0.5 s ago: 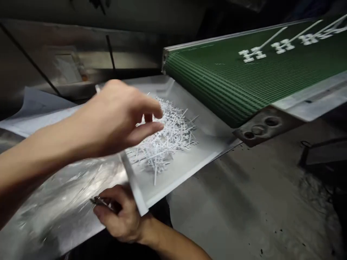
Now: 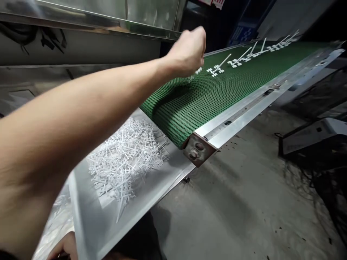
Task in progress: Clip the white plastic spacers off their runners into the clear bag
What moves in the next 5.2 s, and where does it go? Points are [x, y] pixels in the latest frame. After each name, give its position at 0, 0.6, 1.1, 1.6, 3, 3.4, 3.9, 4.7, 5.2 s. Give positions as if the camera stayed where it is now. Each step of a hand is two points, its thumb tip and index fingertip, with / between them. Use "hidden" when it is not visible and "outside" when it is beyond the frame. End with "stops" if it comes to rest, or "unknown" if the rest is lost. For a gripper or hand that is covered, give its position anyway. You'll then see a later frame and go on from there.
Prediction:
metal nail clipper: [52, 253] [50, 245] [42, 230] [35, 237] [28, 242] [31, 241] [36, 229] [29, 232] [31, 235]
white plastic spacer runner: [196, 72] outside outside [13, 256] [8, 259] [14, 255] outside [9, 257] outside
left hand: [202, 67]/[193, 71] outside outside outside outside outside outside outside outside

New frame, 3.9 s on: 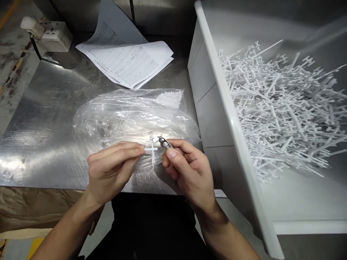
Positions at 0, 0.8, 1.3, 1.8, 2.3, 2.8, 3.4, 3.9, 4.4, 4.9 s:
metal nail clipper: [166, 144] [164, 144] [165, 147] [159, 153] [159, 153] [159, 152] [163, 143] [161, 148] [160, 145] [167, 147]
white plastic spacer runner: [152, 149] [153, 156] [146, 146] [143, 143] [142, 144] [144, 142] [148, 133] [149, 133] [149, 134] [145, 135]
left hand: [140, 153]/[147, 155] [139, 157]/[150, 161] [135, 148]/[139, 146] [133, 145]/[136, 145] [132, 146]/[136, 144] [133, 146]/[138, 144] [135, 133]/[142, 135] [134, 135]/[144, 135] [136, 136]/[144, 138] [137, 134]/[140, 133]
right hand: [164, 145]/[162, 145] [165, 145]/[160, 147] [166, 146]/[162, 149] [158, 155]/[155, 154] [160, 155]/[156, 154] [159, 154]/[154, 152] [163, 143]/[160, 144] [160, 150]/[157, 147] [161, 145]/[157, 146] [168, 148]/[165, 145]

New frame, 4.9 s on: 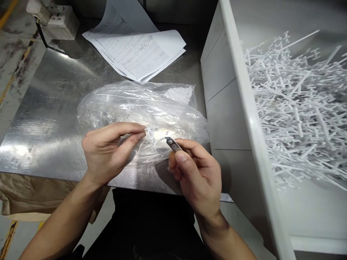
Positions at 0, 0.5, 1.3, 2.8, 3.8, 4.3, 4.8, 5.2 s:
metal nail clipper: [174, 146] [175, 143] [177, 142] [170, 147] [173, 143] [168, 148] [168, 148] [167, 143]
white plastic spacer runner: [150, 131] [161, 151] [161, 147] [152, 135] [155, 130] stops
left hand: [142, 131]/[146, 129] [150, 149]/[159, 150] [151, 147]/[155, 146] [143, 135]/[145, 132] [146, 132]/[148, 129] [147, 134]/[149, 131] stops
right hand: [176, 148]/[172, 144] [176, 143]/[172, 143] [177, 143]/[173, 141] [169, 148]/[167, 147] [174, 142]/[169, 144] [168, 148]/[166, 146] [169, 149]/[165, 146] [170, 143]/[165, 145]

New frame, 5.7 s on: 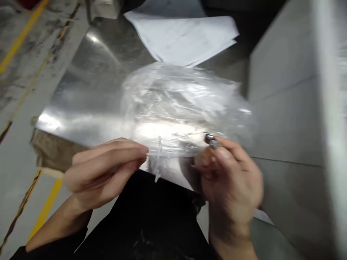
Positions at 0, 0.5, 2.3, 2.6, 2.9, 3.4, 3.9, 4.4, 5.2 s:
metal nail clipper: [213, 142] hidden [200, 180] [207, 177] [216, 173] [235, 166] [214, 133] [204, 147] [208, 140]
white plastic spacer runner: hidden hidden hidden hidden hidden [163, 152] [174, 148] [176, 149] [185, 146]
left hand: [149, 151]/[165, 150] [83, 166]/[78, 161] unknown

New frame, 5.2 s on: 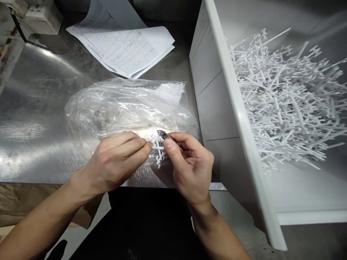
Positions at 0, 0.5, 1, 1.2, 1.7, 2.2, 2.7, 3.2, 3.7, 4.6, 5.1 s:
metal nail clipper: [167, 138] [165, 145] [168, 139] [167, 144] [166, 145] [164, 141] [159, 148] [159, 145] [160, 157] [162, 147] [168, 149]
white plastic spacer runner: [157, 148] [155, 145] [157, 143] [152, 138] [151, 137] [148, 131] [151, 134] [152, 133] [145, 136] [147, 136] [148, 137]
left hand: [148, 150]/[152, 151] [147, 145]/[150, 149] [145, 141]/[150, 144] [141, 138]/[142, 140] [138, 136]/[143, 140] [137, 129]/[141, 131] [137, 132]/[141, 135] [136, 132]/[141, 135] [136, 139]/[139, 143] [139, 133]/[141, 136] [140, 140]/[144, 142]
right hand: [165, 139]/[163, 140] [158, 147]/[159, 142] [165, 142]/[165, 139] [163, 146]/[164, 143] [161, 146]/[161, 142] [160, 142]/[160, 139] [153, 150]/[154, 143] [153, 148]/[153, 142] [159, 160]/[153, 152] [158, 146]/[157, 144] [162, 152]/[163, 142]

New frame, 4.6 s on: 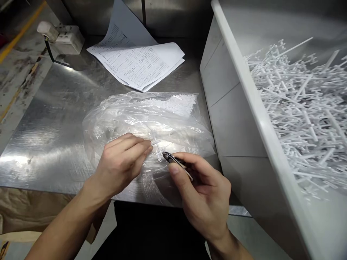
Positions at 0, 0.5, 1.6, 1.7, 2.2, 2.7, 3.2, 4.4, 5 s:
metal nail clipper: [175, 162] [181, 166] [177, 147] [180, 151] [173, 153] [171, 152] [171, 152] [173, 154] [174, 150]
white plastic spacer runner: [157, 147] [157, 148] [165, 155] [165, 153] [165, 155] [164, 154] [164, 153] [157, 145] [157, 142]
left hand: [150, 145]/[151, 148] [150, 152]/[155, 155] [152, 154]/[159, 159] [151, 154]/[159, 157] [151, 154]/[159, 158] [154, 155]/[158, 157] [155, 155]/[159, 158] [143, 147]/[151, 147] [146, 143]/[151, 145]
right hand: [170, 162]/[169, 159] [174, 168]/[176, 158] [174, 146]/[173, 144] [174, 149]/[175, 146] [167, 154]/[168, 148] [166, 151]/[165, 147] [167, 153]/[167, 147] [170, 156]/[170, 151] [172, 151]/[172, 149]

